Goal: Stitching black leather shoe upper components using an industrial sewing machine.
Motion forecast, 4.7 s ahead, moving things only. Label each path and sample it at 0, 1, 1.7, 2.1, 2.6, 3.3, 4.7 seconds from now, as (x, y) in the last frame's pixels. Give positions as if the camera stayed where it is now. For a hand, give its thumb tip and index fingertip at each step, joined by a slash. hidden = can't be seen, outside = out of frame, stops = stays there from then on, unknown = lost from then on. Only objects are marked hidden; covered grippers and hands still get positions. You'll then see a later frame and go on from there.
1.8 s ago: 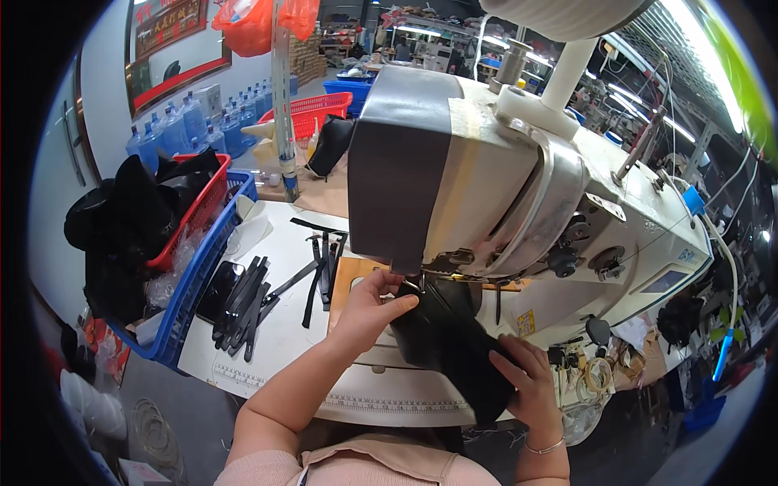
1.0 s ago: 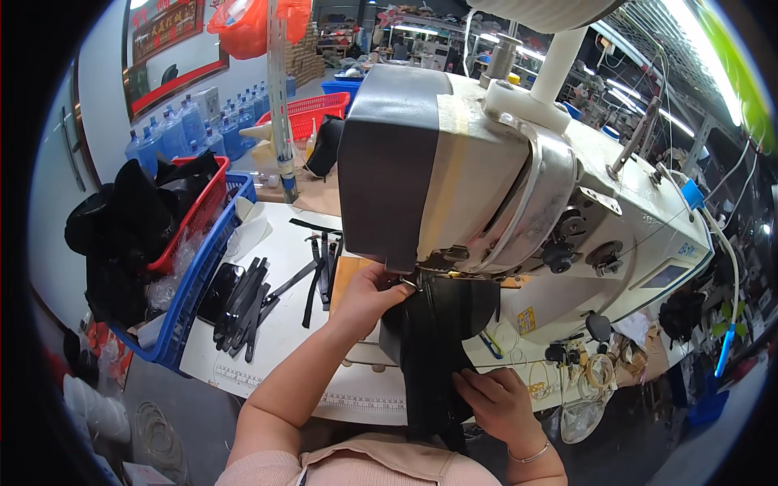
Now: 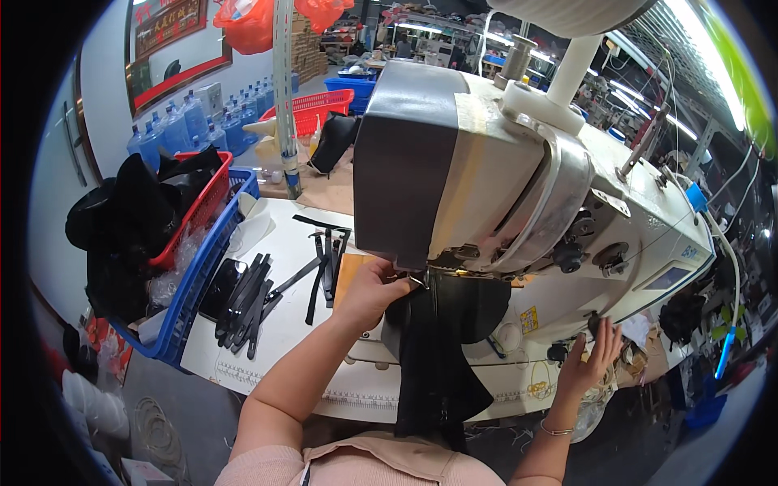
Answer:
black leather boot upper: (438, 346) (480, 318) (485, 309) (483, 306) (483, 307) (478, 307) (466, 339)
left hand: (411, 281)/(415, 267) (414, 284)/(416, 280) (421, 289)/(416, 287) (419, 287)/(415, 280) (418, 289)/(414, 282) (418, 288)/(412, 283) (414, 288)/(415, 271)
right hand: (586, 336)/(604, 321) (529, 309)/(520, 299) (540, 289)/(535, 280) (599, 320)/(597, 318) (597, 319)/(595, 319) (538, 321)/(549, 306) (537, 383)/(545, 360)

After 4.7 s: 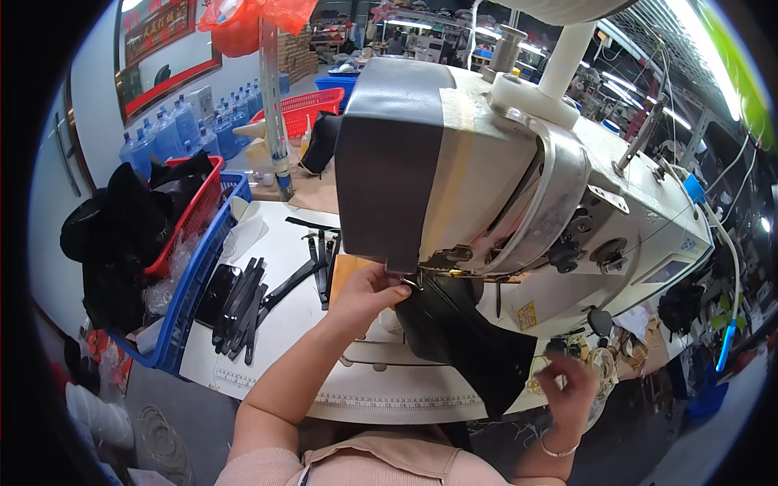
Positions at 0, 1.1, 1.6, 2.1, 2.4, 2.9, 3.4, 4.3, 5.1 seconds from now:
black leather boot upper: (462, 338) (434, 352) (433, 350) (432, 349) (435, 347) (438, 349) (397, 359) (383, 381) (381, 382)
small thread snips: (493, 343) (493, 343) (493, 343) (493, 343) (493, 343) (498, 343) (472, 349) (396, 361) (387, 361)
left hand: (408, 288)/(409, 271) (413, 294)/(413, 279) (411, 288)/(414, 270) (410, 288)/(413, 261) (410, 285)/(413, 260) (410, 286)/(411, 271) (372, 342)/(383, 337) (361, 356)/(375, 344) (364, 363)/(370, 363)
right hand: (536, 380)/(544, 356) (470, 272)/(477, 254) (485, 276)/(496, 256) (564, 307)/(578, 296) (583, 319)/(594, 311) (497, 345)/(501, 331) (526, 333)/(526, 322) (401, 364)/(408, 349) (390, 362)/(398, 347)

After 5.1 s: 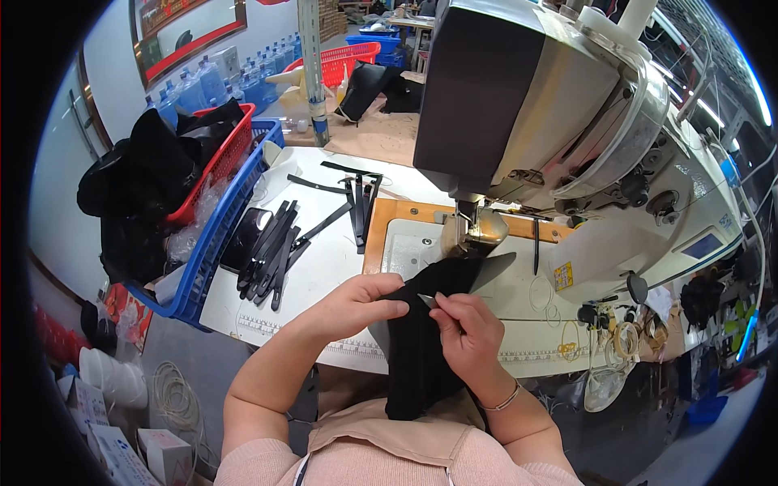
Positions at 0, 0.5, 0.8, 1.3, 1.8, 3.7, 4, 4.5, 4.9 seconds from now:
black leather boot upper: (419, 330) (417, 331) (416, 332) (407, 330) (371, 309) stops
small thread snips: (434, 304) (425, 308) (419, 313) (479, 318) (443, 349) (424, 364) (415, 359) (406, 356) (406, 358)
left hand: (403, 308)/(409, 309) (399, 302)/(415, 296) (395, 302)/(414, 294) (378, 318)/(383, 304) (383, 385)/(389, 385) (391, 375)/(394, 376) stops
right hand: (430, 309)/(441, 292) (431, 317)/(436, 301) (426, 320)/(432, 303) (463, 314)/(476, 296) (448, 357)/(452, 337) (424, 374)/(429, 358) (421, 370)/(424, 354) (410, 364)/(414, 350) (409, 365)/(413, 353)

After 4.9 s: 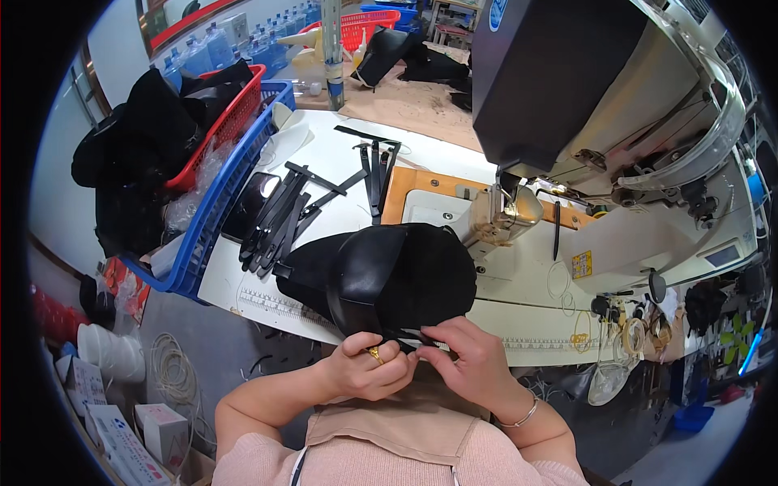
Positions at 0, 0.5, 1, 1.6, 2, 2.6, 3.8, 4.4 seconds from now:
black leather boot upper: (383, 279) (383, 284) (371, 287) (397, 254) (405, 294) (402, 322) (397, 344) (392, 318)
small thread snips: (423, 340) (475, 327) (483, 323) (490, 318) (494, 316) (551, 300) stops
left hand: (403, 359)/(409, 359) (402, 361)/(408, 362) (363, 342)/(291, 302) (360, 302)/(360, 251) (380, 207)/(368, 205) (402, 264)/(384, 254) (464, 277)/(456, 268) (304, 226)/(299, 217)
right hand: (425, 348)/(430, 335) (452, 323)/(464, 307) (410, 291)/(405, 288) (382, 277)/(383, 249) (478, 303)/(472, 294) (486, 270)/(489, 228) (448, 323)/(478, 282) (452, 304)/(450, 293)

